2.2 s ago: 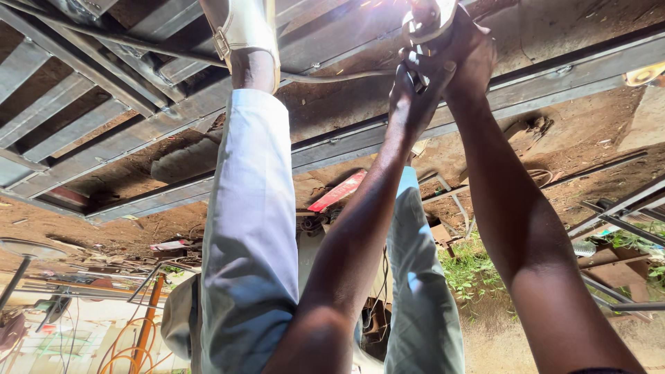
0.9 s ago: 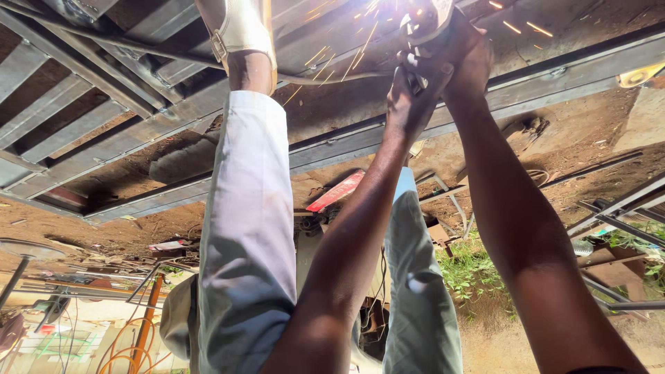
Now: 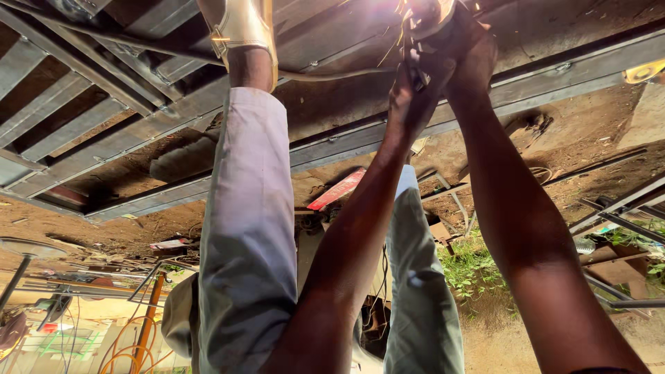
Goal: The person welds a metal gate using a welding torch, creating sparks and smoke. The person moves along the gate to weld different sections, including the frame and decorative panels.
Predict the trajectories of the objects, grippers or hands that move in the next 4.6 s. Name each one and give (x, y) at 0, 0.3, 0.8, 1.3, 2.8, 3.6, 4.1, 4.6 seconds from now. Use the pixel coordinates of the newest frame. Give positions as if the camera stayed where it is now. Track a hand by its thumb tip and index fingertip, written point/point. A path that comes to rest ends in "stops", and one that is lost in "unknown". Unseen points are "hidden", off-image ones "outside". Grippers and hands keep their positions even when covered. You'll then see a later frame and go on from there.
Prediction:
welding electrode holder with cable: (430, 19) (431, 17) (432, 17) (430, 14) (424, 21) (431, 37) (463, 33) (459, 43)
left hand: (449, 65)/(421, 60) (448, 65)/(421, 62) (446, 68)/(421, 72) (445, 68)/(420, 70) (434, 72)/(416, 70) (449, 78)/(425, 63) (431, 78)/(427, 68) (423, 76)/(421, 51)
right hand: (452, 31)/(448, 18) (452, 28)/(454, 20) (425, 41)/(447, 16) (433, 44)/(453, 18) (426, 47)/(448, 25) (404, 70)/(435, 33) (422, 55)/(457, 12) (426, 46)/(455, 28)

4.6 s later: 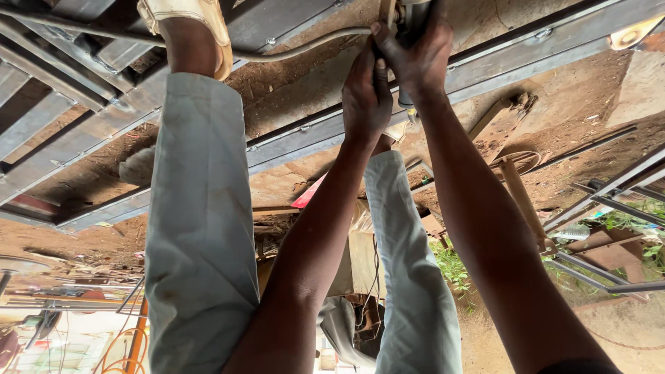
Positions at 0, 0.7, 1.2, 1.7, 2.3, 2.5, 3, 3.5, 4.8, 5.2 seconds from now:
welding electrode holder with cable: (412, 21) (410, 8) (411, 9) (416, 7) (415, 2) (417, 4) (418, 4) (418, 5) (419, 12) (488, 41)
left hand: (378, 57)/(375, 31) (378, 54)/(380, 36) (380, 50)/(384, 39) (382, 46)/(382, 26) (384, 49)/(379, 40) (385, 47)/(387, 43) (388, 52)/(382, 29) (388, 51)/(382, 27) (385, 53)/(382, 32) (458, 89)/(457, 68)
right hand: (377, 24)/(409, 5) (375, 19)/(398, 6) (379, 13)/outside (380, 2)/outside (380, 8)/outside (380, 9)/outside (380, 14)/(406, 8) (381, 11)/(414, 3) (393, 20)/(429, 1) (458, 45)/(495, 16)

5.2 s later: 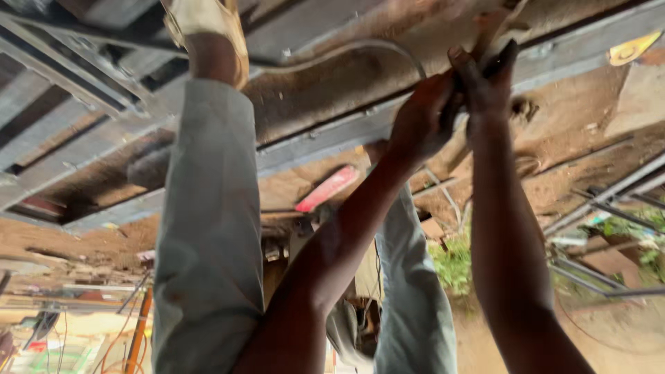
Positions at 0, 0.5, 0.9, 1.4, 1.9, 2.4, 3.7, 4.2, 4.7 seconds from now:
welding electrode holder with cable: (486, 50) (530, 58) (530, 96) (541, 133) (517, 157) (413, 110) (267, 72) (238, 123) (177, 111)
left hand: (457, 97)/(457, 76) (441, 135)/(434, 122) (432, 139)/(430, 134) (362, 189)/(344, 164) (316, 240)/(313, 227) (311, 241)/(313, 237) (184, 200)/(191, 200) outside outside
right hand: (457, 54)/(494, 26) (512, 81)/(531, 70) (505, 112)/(521, 83) (525, 135)/(521, 138) (519, 153)/(507, 151) (393, 114)/(413, 87) (249, 44)/(261, 46) (225, 131)/(245, 115) (156, 121)/(191, 101)

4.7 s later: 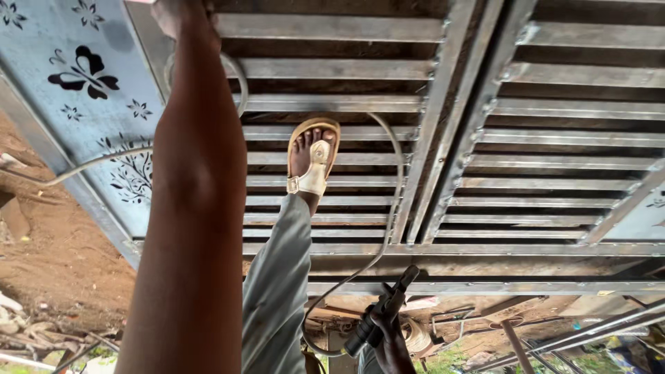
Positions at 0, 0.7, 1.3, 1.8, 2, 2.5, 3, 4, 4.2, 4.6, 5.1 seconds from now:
welding electrode holder with cable: (382, 310) (415, 316) outside outside outside outside outside outside outside outside (397, 349)
thin welding rod: hidden hidden hidden hidden outside outside outside (533, 338) (513, 351) (437, 337) (402, 341)
thin welding rod: hidden hidden hidden hidden outside outside outside outside outside outside (452, 363)
left hand: outside (394, 236)/(395, 244) outside/(408, 373) outside/(566, 360) outside outside outside outside outside (441, 355)/(474, 355) (445, 364)/(441, 357)
right hand: (374, 320)/(382, 295) (410, 337)/(410, 296) outside/(566, 368) outside outside outside outside outside/(479, 373) outside outside/(422, 364) (377, 370)/(396, 343)

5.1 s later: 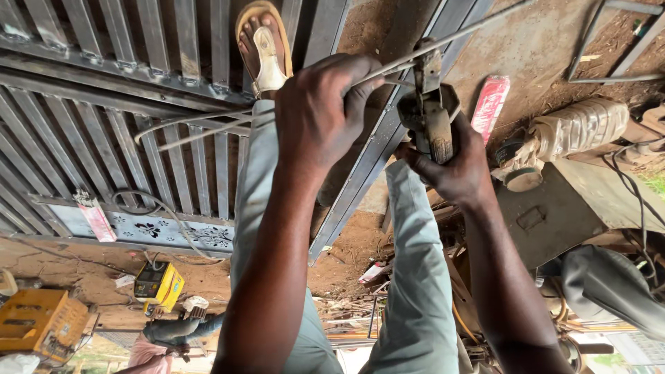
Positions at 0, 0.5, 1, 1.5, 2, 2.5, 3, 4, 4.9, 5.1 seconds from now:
welding electrode holder with cable: (431, 112) (438, 137) (433, 138) (434, 142) (460, 115) (434, 38) (420, 19) (428, 17) (405, 8) (414, 6)
thin welding rod: (281, 111) (271, 107) (271, 106) (278, 101) (344, 25) outside outside hidden outside outside
thin welding rod: (416, 54) (460, 70) (449, 78) (456, 78) (483, 4) outside outside outside outside outside
left hand: (380, 72)/(372, 71) (394, 85)/(379, 82) (389, 87)/(376, 91) (394, 88)/(379, 96) (395, 63)/(384, 54) (380, 57)/(377, 63) (382, 68)/(376, 43) (383, 84)/(380, 75) (376, 79)/(377, 100) (380, 78)/(382, 93)
right hand: (411, 155)/(426, 108) (427, 171)/(430, 143) (424, 170)/(428, 147) (427, 176)/(430, 149) (448, 142)/(458, 111) (393, 64)/(421, 22) (376, 51)/(402, 17) (389, 50)/(413, 16) (372, 46)/outside (376, 46)/(398, 0)

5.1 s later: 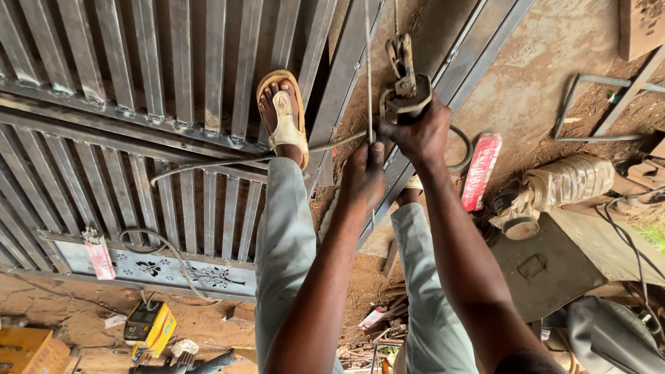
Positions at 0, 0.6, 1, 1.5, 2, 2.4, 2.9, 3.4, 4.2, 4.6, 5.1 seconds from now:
welding electrode holder with cable: (408, 91) (408, 90) (410, 87) (408, 92) (407, 94) (410, 93) (411, 97) (411, 94) (419, 97) (432, 98) (457, 80)
thin welding rod: (396, 18) (396, 15) (395, 15) (395, 16) (394, 19) (397, 18) (398, 21) (397, 20) (413, 22) (430, 7) outside
thin welding rod: (369, 78) (379, 78) (380, 89) (380, 79) (378, 81) (382, 81) (384, 82) (384, 79) (388, 75) (411, 79) (439, 57)
left hand: (380, 142)/(382, 153) (383, 143)/(386, 145) (380, 145)/(377, 134) (380, 148)/(383, 154) (382, 146)/(383, 155) (384, 143)/(378, 133) (384, 143)/(373, 136) (383, 146)/(384, 141) (385, 146)/(384, 155) (388, 151)/(373, 151) (399, 141)/(385, 132)
right hand: (378, 119)/(396, 86) (378, 115)/(398, 87) (379, 117)/(398, 89) (380, 116)/(396, 90) (378, 117)/(395, 91) (381, 118)/(395, 90) (381, 120)/(396, 93) (383, 119)/(398, 92) (384, 118)/(404, 90) (388, 119)/(418, 91) (412, 103)/(436, 83)

